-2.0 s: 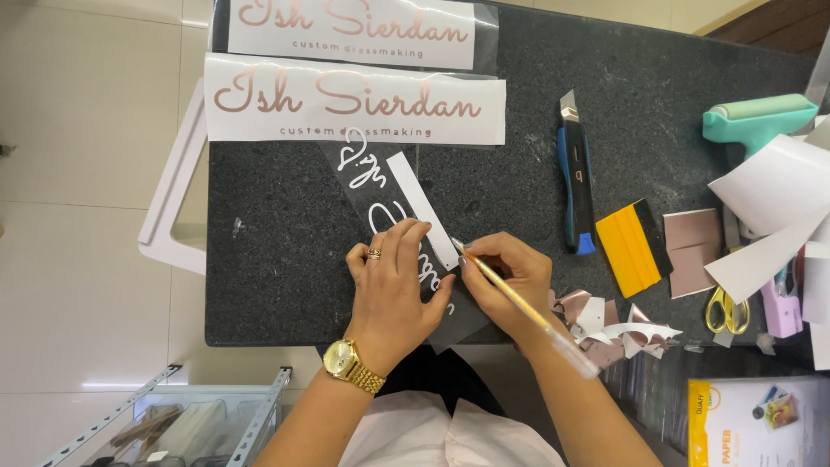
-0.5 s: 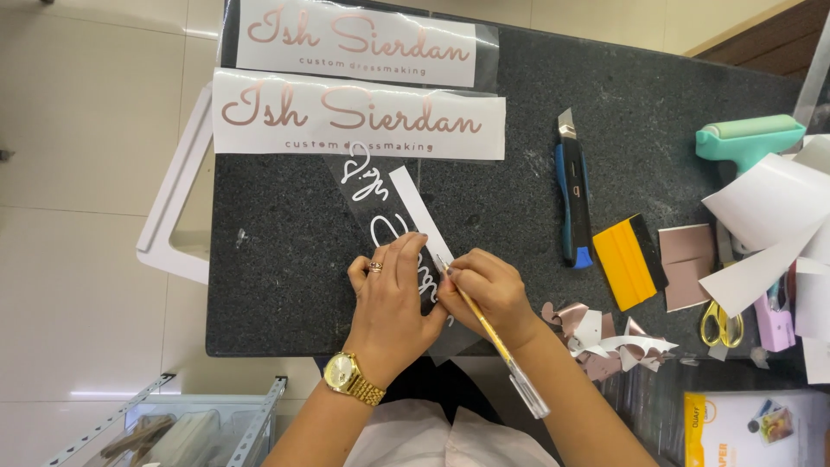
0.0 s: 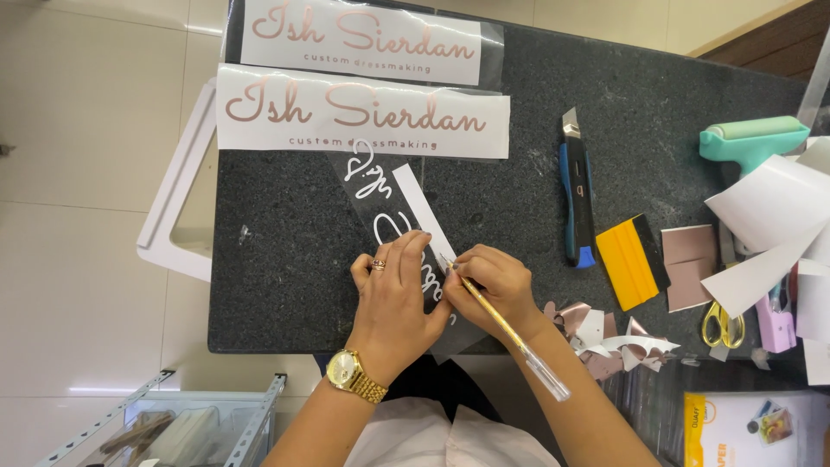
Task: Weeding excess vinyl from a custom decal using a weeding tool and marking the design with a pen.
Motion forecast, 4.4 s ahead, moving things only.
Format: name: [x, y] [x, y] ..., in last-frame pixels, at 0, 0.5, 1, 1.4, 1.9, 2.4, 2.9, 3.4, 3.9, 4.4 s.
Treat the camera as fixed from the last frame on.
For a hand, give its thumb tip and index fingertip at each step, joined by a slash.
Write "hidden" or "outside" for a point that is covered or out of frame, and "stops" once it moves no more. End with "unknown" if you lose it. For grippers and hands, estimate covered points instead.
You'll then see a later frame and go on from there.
yellow pen-style weeding tool: [503, 327] [502, 327] [504, 325] [505, 325] [511, 321] [515, 316] [516, 317] [564, 286] [544, 301] [541, 295]
clear sheet with white vinyl lettering and strip: [399, 224] [399, 225] [398, 224] [398, 225] [397, 224] [398, 224] [398, 224] [427, 234] stops
left hand: [446, 292]/[430, 234] [443, 295]/[429, 235] [443, 294]/[429, 235] [443, 294]/[429, 235] [445, 295]/[429, 236] [446, 295]/[431, 238] [447, 294]/[430, 237] [441, 311]/[448, 247] [447, 309]/[446, 249] [447, 309]/[445, 249]
right hand: [449, 266]/[456, 280] [448, 265]/[454, 279] [449, 266]/[454, 276] [448, 265]/[453, 276] [450, 265]/[457, 275] [451, 264]/[458, 275] [452, 266]/[458, 274] [484, 267]/[484, 266] [465, 277]/[461, 280] [463, 274]/[458, 276]

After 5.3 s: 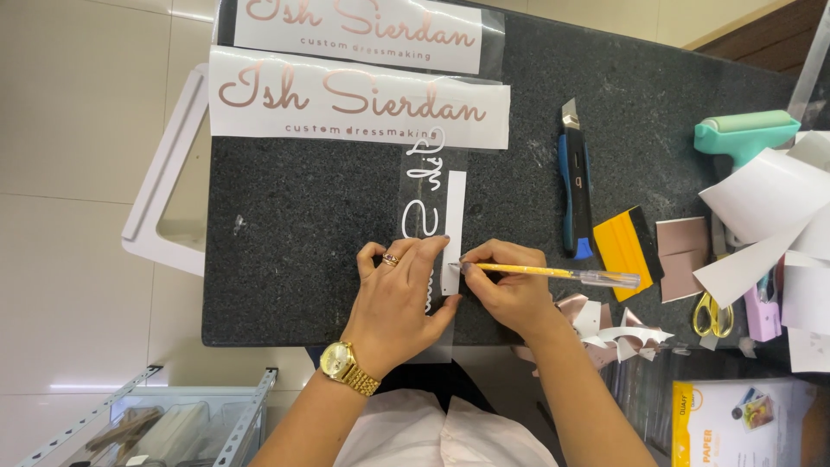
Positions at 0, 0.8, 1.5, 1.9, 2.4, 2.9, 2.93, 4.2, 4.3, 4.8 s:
yellow pen-style weeding tool: [543, 272] [545, 274] [548, 270] [547, 303] [486, 314] [481, 321] [481, 321] [522, 310] [521, 310] [510, 315]
left hand: [448, 299]/[447, 237] [448, 299]/[448, 237] [448, 299]/[448, 236] [450, 301]/[449, 234] [449, 296]/[445, 238] [442, 286]/[449, 231] stops
right hand: [465, 261]/[461, 264] [464, 261]/[461, 266] [467, 265]/[464, 267] [476, 262]/[483, 263] [454, 272]/[467, 269] [452, 275]/[463, 273] [455, 273]/[464, 272] [461, 258]/[466, 267] stops

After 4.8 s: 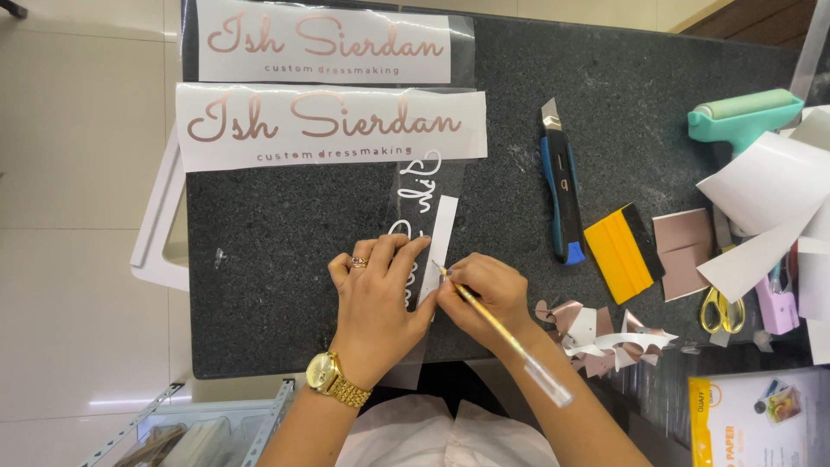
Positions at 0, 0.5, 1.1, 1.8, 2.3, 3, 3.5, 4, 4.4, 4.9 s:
yellow pen-style weeding tool: [499, 330] [494, 338] [483, 343] [484, 341] [482, 339] [485, 339] [490, 334] stops

